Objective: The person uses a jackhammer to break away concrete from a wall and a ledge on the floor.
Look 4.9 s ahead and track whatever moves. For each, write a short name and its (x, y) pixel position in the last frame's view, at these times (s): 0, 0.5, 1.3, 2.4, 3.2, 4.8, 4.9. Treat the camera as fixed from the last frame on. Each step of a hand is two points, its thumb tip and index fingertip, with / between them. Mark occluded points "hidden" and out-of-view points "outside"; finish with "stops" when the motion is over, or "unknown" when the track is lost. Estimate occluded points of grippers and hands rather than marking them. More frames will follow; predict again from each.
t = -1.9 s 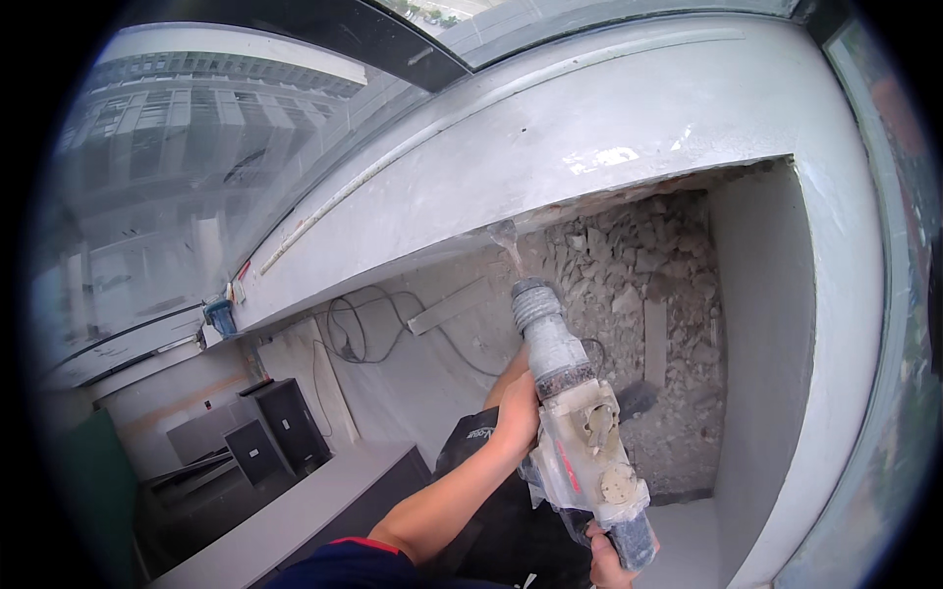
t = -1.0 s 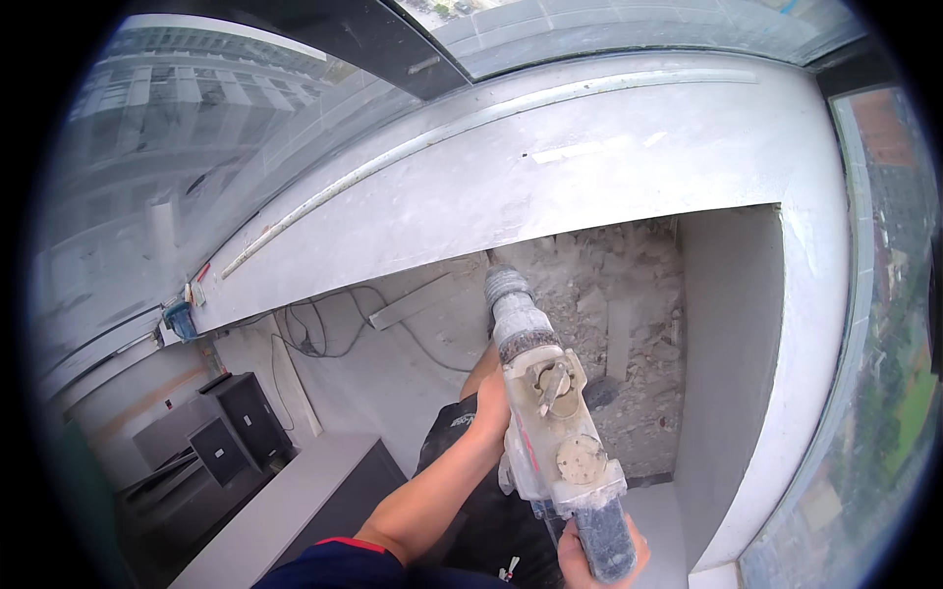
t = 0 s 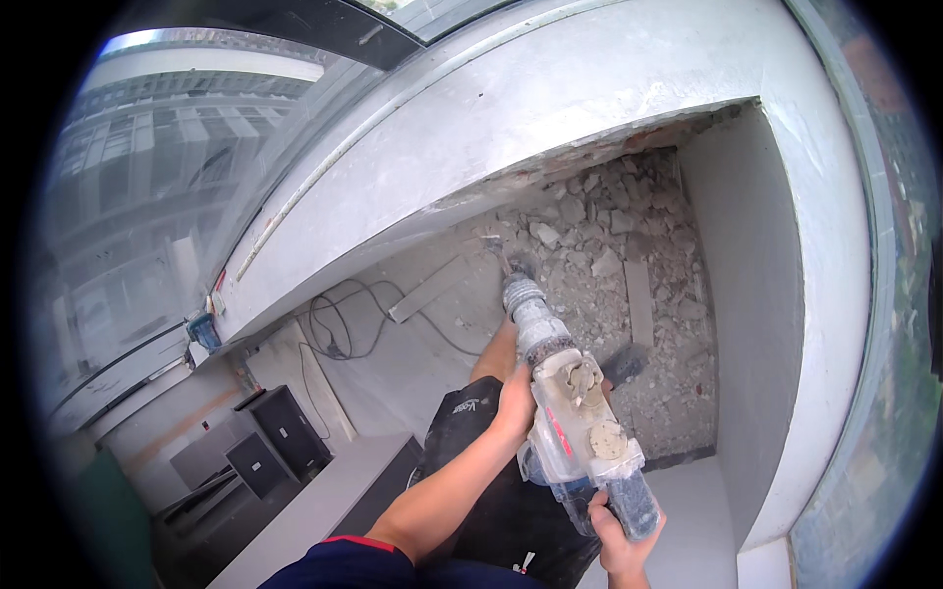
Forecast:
grey and blue electric jackhammer: (572, 405) (588, 304) (584, 266) (518, 365) (497, 330) (502, 299) (521, 314)
left hand: (525, 363)/(550, 368) (531, 284)/(560, 289) (544, 259)/(564, 253) (519, 324)/(535, 328) (516, 282)/(535, 283) (519, 278)/(543, 279) (527, 282)/(550, 286)
right hand: (597, 510)/(601, 501) (652, 372)/(647, 369) (643, 334)/(648, 323) (509, 463)/(518, 439) (459, 410)/(469, 391) (469, 384)/(478, 357) (505, 396)/(518, 372)

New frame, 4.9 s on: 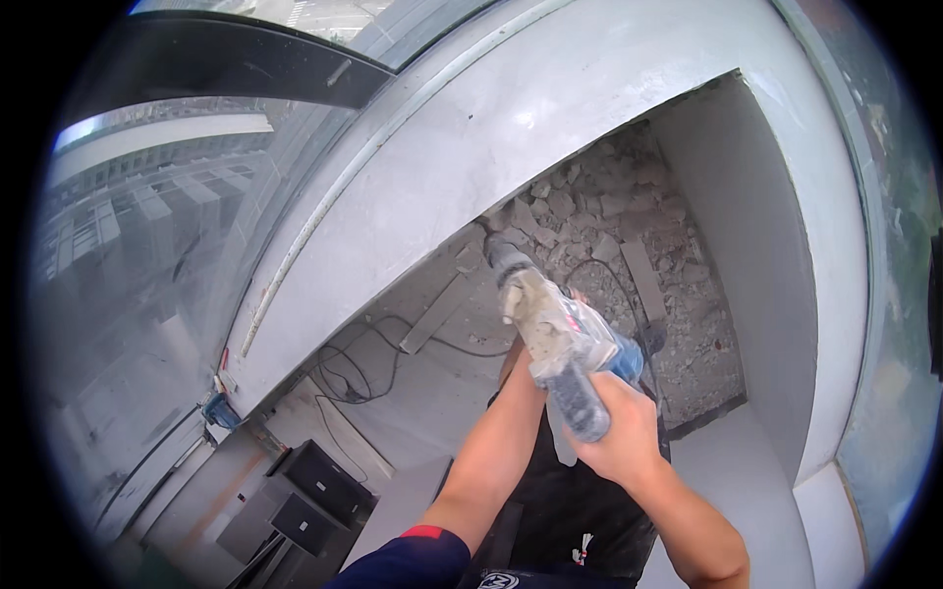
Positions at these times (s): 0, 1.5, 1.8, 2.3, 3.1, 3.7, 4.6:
grey and blue electric jackhammer: (554, 327) (455, 334) (484, 389) (476, 370) (474, 343) (478, 335) (512, 394)
left hand: (544, 291)/(568, 290) (448, 317)/(455, 328) (488, 351)/(490, 356) (481, 325)/(497, 323) (490, 295)/(508, 294) (496, 291)/(513, 287) (529, 327)/(531, 344)
right hand: (570, 415)/(578, 390) (455, 429)/(468, 423) (463, 480)/(485, 470) (454, 448)/(470, 437) (437, 413)/(446, 423) (436, 410)/(446, 414) (489, 476)/(505, 463)

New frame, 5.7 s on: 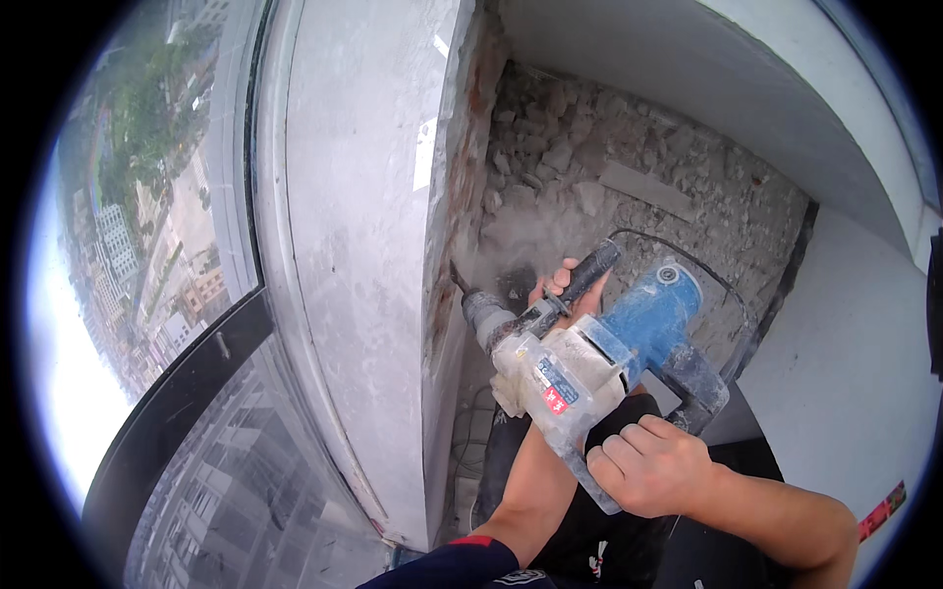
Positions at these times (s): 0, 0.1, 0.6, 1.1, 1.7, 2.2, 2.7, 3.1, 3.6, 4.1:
grey and blue electric jackhammer: (572, 375) (570, 372) (574, 369) (558, 364) (546, 360) (531, 362) (586, 359) (564, 322) (566, 362) (549, 413)
left hand: (539, 279)/(547, 295) (541, 282)/(550, 297) (546, 287)/(556, 301) (539, 321)/(553, 318) (526, 323)/(533, 328) (531, 331)/(541, 330) (552, 305)/(562, 307) (548, 283)/(559, 282) (537, 327)/(554, 327) (529, 369)/(537, 364)
right hand: (612, 467)/(617, 456) (610, 466)/(616, 457) (611, 454)/(611, 442) (608, 441)/(616, 416) (589, 438)/(598, 415) (535, 443)/(552, 430) (626, 441)/(635, 417) (595, 404)/(601, 378) (598, 446)/(608, 427) (577, 497)/(585, 475)

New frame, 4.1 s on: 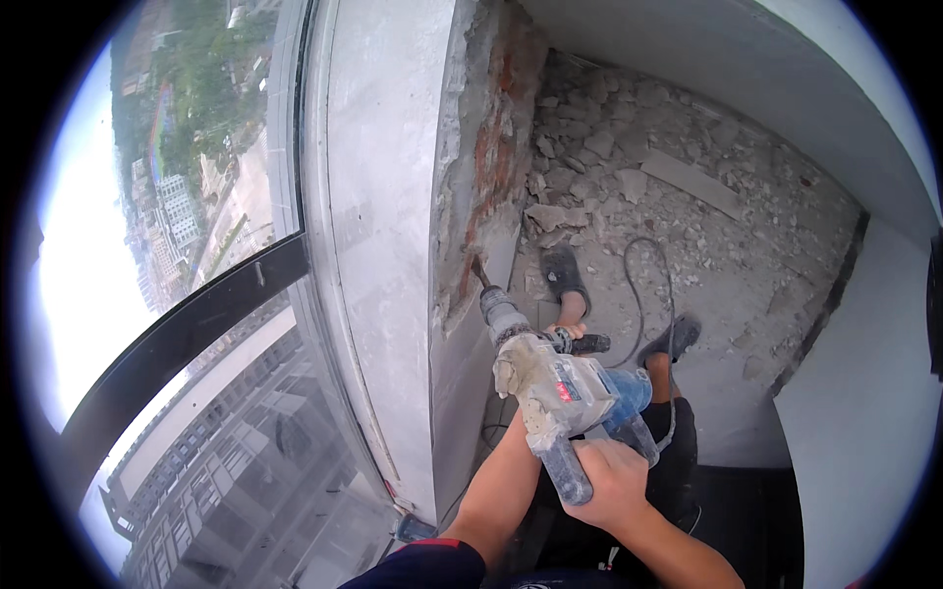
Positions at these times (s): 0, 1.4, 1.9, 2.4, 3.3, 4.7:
grey and blue electric jackhammer: (557, 386) (600, 410) (593, 401) (569, 393) (586, 388) (564, 382)
left hand: (548, 343)/(557, 341) (541, 374)/(566, 381) (527, 377)/(551, 409) (515, 371)/(534, 392) (536, 365)/(551, 366) (522, 361)/(526, 366)
right hand: (566, 475)/(576, 451) (667, 450)/(664, 433) (661, 428)/(658, 421) (618, 431)/(615, 420) (640, 431)/(640, 421) (608, 421)/(608, 416)

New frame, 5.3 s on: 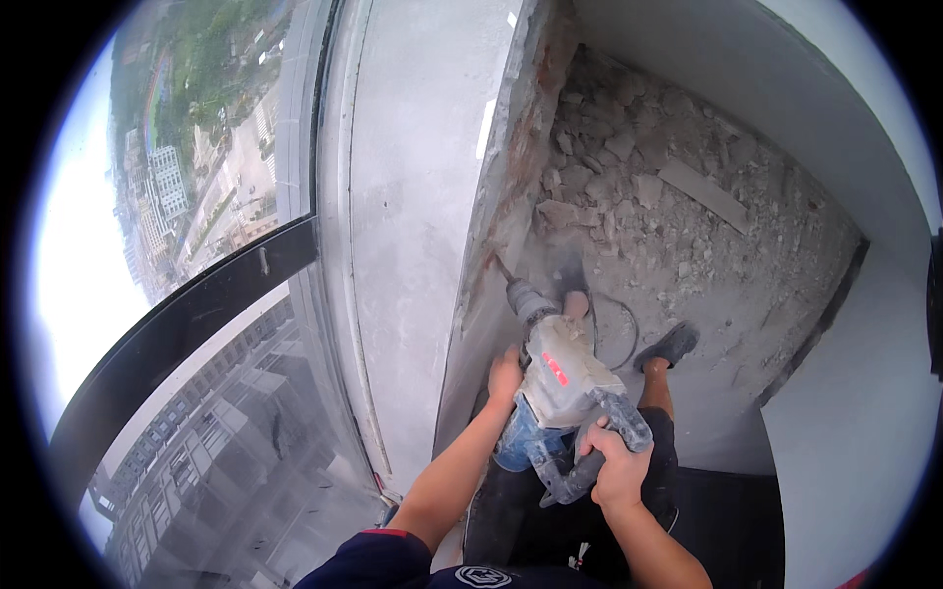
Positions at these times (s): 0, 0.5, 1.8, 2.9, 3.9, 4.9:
grey and blue electric jackhammer: (558, 377) (547, 380) (554, 365) (574, 348) (613, 344) (585, 355)
left hand: (520, 356)/(517, 350) (511, 357)/(506, 340) (503, 326)/(491, 341) (521, 317)/(514, 337) (555, 310)/(552, 334) (527, 319)/(521, 347)
right hand: (599, 434)/(601, 428) (588, 434)/(589, 430) (602, 413)/(603, 407) (621, 397)/(620, 391) (663, 384)/(659, 375) (631, 400)/(630, 394)

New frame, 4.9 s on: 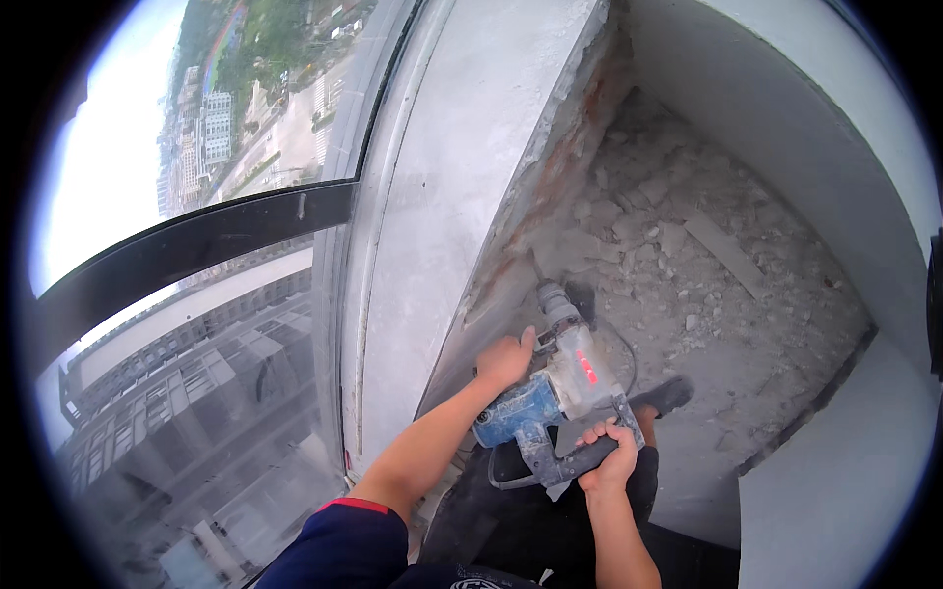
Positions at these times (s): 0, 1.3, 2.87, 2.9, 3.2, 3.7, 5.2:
grey and blue electric jackhammer: (578, 377) (537, 500) (505, 476) (506, 478) (493, 497) (503, 495) (488, 494)
left hand: (531, 332)/(520, 358) (499, 455)/(510, 457) (470, 420)/(471, 425) (478, 421)/(478, 425) (464, 441)/(475, 448) (469, 443)/(473, 452) (452, 447)/(452, 449)
right hand: (611, 427)/(612, 421) (562, 566)/(569, 549) (507, 539)/(511, 530) (516, 539)/(518, 531) (516, 548)/(516, 539) (526, 552)/(527, 539) (506, 549)/(509, 534)

